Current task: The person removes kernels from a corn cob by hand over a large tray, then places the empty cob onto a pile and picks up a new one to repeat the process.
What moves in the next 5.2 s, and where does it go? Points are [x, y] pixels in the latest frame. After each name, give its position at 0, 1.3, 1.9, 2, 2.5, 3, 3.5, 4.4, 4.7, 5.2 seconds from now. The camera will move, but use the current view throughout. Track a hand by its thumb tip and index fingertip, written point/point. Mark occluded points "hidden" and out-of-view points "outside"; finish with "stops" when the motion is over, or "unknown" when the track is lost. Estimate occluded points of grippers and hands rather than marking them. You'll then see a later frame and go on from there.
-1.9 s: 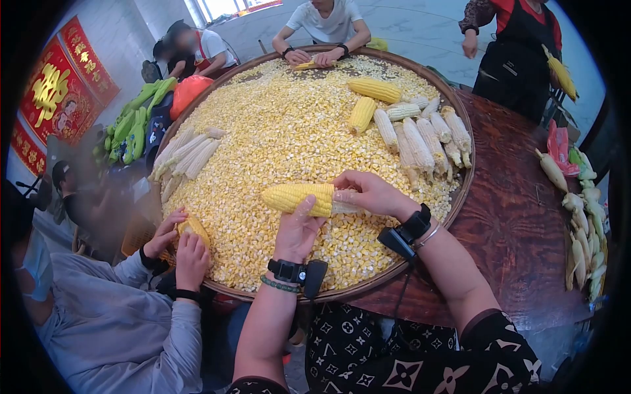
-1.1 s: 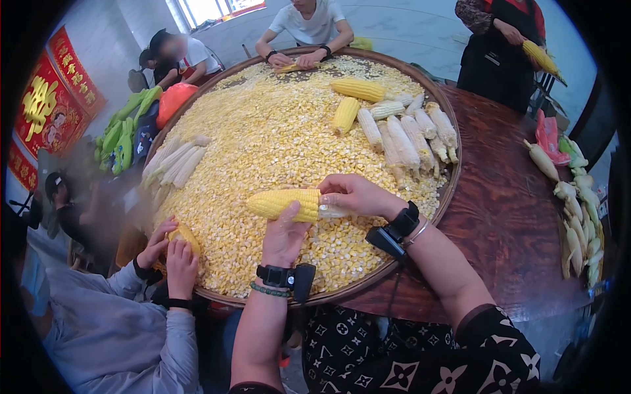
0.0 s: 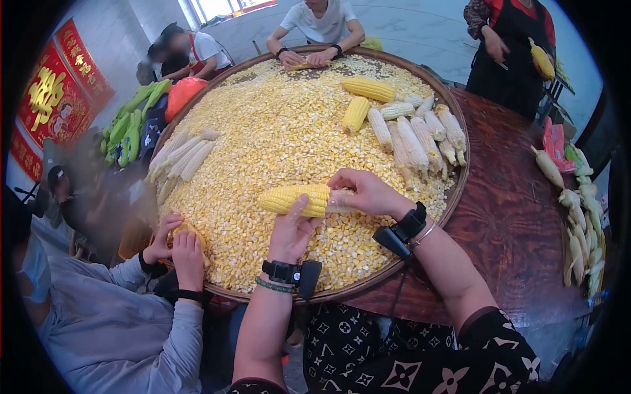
partly shelled yellow corn cob: [308, 200] [308, 200] [315, 239] [315, 241] stops
left hand: [302, 197]/[308, 190] [301, 194]/[307, 188] [304, 231]/[315, 225] [301, 232]/[313, 226] [299, 236]/[311, 229] stops
right hand: [334, 201]/[333, 187] [337, 203]/[335, 193] [346, 242]/[347, 232] [344, 244]/[343, 233] [344, 262]/[336, 232] [347, 261]/[344, 238] [342, 254]/[348, 236] [351, 252]/[345, 223] [347, 259]/[341, 236] [347, 257]/[348, 237]

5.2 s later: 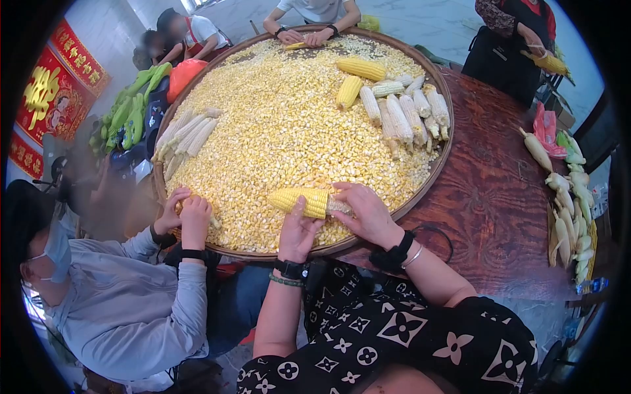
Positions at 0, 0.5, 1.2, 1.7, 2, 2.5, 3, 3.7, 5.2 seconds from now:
right hand: [338, 214]/[338, 196] [336, 214]/[334, 193] [335, 209]/[337, 195] [333, 201]/[336, 195] [337, 191]/[340, 189] [340, 190]/[339, 183] [336, 204]/[337, 194] [337, 205]/[334, 188] [336, 211]/[330, 192]

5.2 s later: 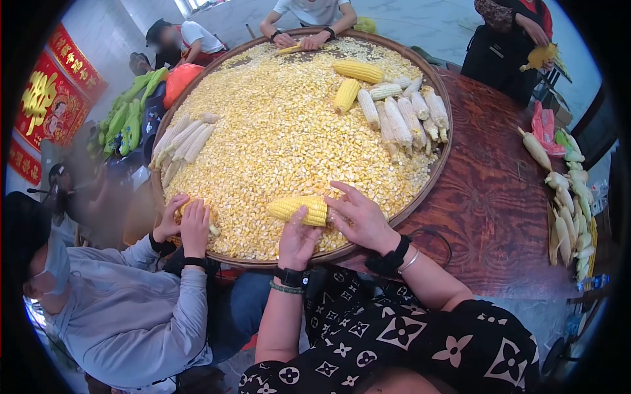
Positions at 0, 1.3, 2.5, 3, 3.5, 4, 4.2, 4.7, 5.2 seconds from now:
partly shelled yellow corn cob: [311, 210] [311, 211] [311, 210] [308, 209] [304, 206] [305, 204] [305, 204] [318, 183] [343, 162]
left hand: [303, 209]/[307, 201] [302, 210]/[307, 202] [302, 208]/[307, 200] [302, 210]/[302, 199] [296, 209]/[296, 198] [312, 212]/[306, 198] [313, 211]/[306, 198] [321, 211]/[311, 194] [319, 198]/[323, 193]
right hand: [336, 218]/[329, 199] [336, 215]/[335, 205] [334, 218]/[332, 208] [341, 199]/[340, 177] [323, 208]/[323, 188] [327, 210]/[326, 193] [329, 210]/[327, 192] [337, 210]/[334, 194] [347, 198]/[345, 187]

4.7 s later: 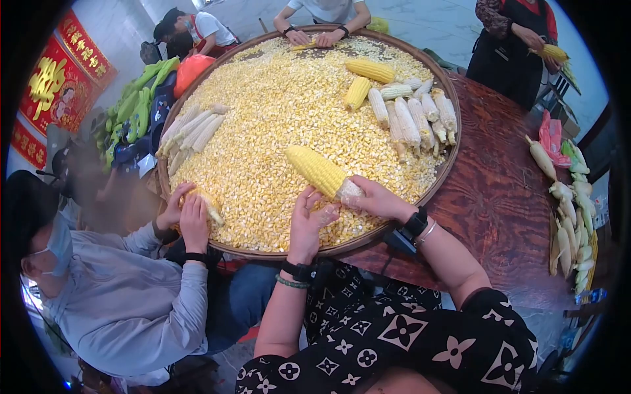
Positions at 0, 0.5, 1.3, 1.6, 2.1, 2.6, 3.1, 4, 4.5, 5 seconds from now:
partly shelled yellow corn cob: [326, 177] [352, 158] [333, 171] [353, 180] [353, 170] [351, 171] [351, 175] [351, 180] stops
left hand: [328, 205]/[318, 188] [327, 192]/[331, 187] [343, 197]/[338, 186] [344, 209]/[333, 183] [315, 186]/[292, 170] [309, 165]/[289, 160] [321, 167]/[321, 162] [337, 187]/[328, 178] [337, 191]/[327, 181] [330, 191]/[328, 181]
right hand: [344, 205]/[341, 189] [355, 193]/[352, 183] [346, 213]/[337, 190] [375, 168]/[362, 167] [389, 157]/[368, 161] [386, 159]/[367, 161] [378, 164]/[362, 167] [376, 167]/[360, 171] unknown

